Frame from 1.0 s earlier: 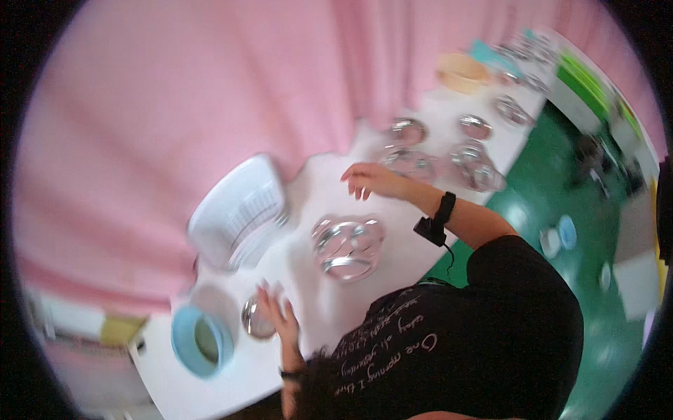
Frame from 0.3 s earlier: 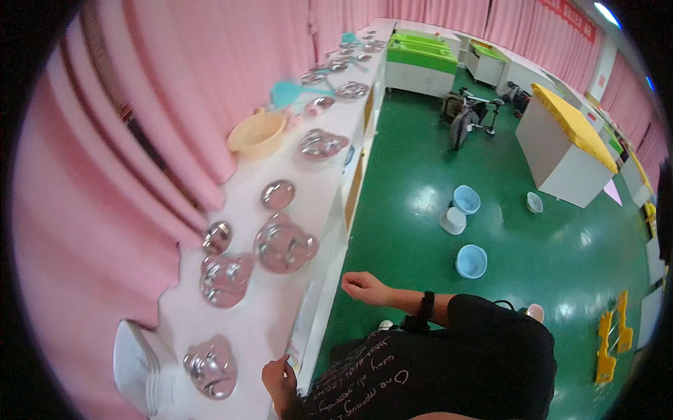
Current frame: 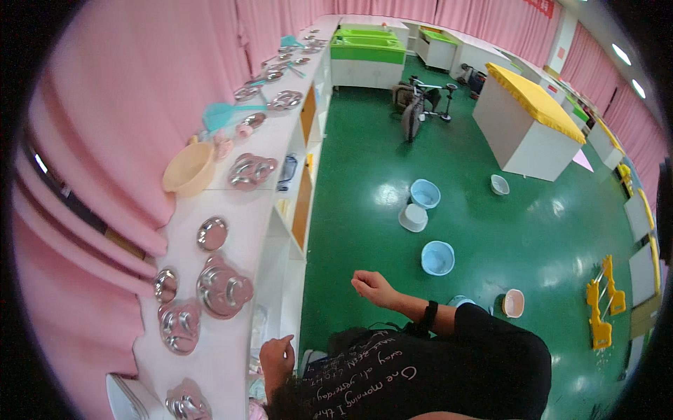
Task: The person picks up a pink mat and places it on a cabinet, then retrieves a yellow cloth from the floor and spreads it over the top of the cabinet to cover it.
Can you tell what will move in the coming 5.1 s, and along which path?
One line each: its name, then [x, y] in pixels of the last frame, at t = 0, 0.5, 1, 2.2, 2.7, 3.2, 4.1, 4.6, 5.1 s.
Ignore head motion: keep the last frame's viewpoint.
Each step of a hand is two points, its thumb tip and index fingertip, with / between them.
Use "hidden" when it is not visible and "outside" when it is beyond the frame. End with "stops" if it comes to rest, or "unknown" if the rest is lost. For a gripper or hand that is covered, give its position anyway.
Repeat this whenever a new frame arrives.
left hand: [288, 345]/[291, 339] [334, 228]/[338, 223] [381, 157]/[386, 155] [421, 83]/[424, 84] [470, 91]/[473, 92] [517, 116]/[519, 117] [571, 142]/[573, 144] [575, 141]/[575, 142] [592, 151]/[593, 152]
right hand: [354, 282]/[360, 289] [416, 214]/[420, 227] [436, 137]/[436, 148] [459, 92]/[458, 97] [495, 105]/[493, 108] [536, 135]/[533, 137] [597, 164]/[594, 165] [595, 158]/[594, 160] [606, 164]/[605, 166]

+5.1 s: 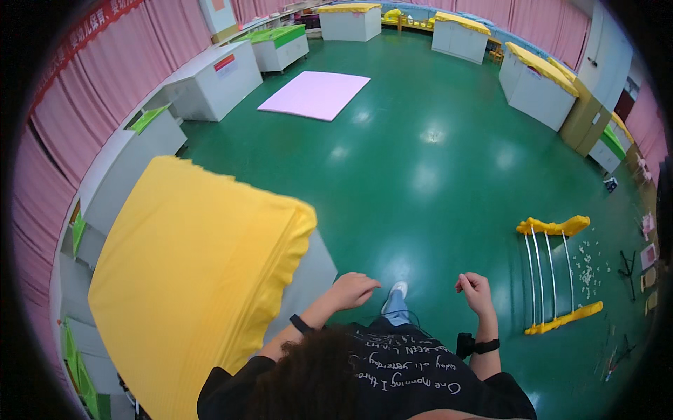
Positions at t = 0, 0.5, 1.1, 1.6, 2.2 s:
left hand: [371, 292]/[377, 288] [354, 178]/[358, 172] [330, 108]/[332, 106] [320, 78]/[321, 77] [293, 69]/[293, 69]
right hand: [464, 272]/[461, 284] [430, 142]/[429, 140] [382, 82]/[382, 76] [360, 62]/[360, 61] [326, 53]/[327, 54]

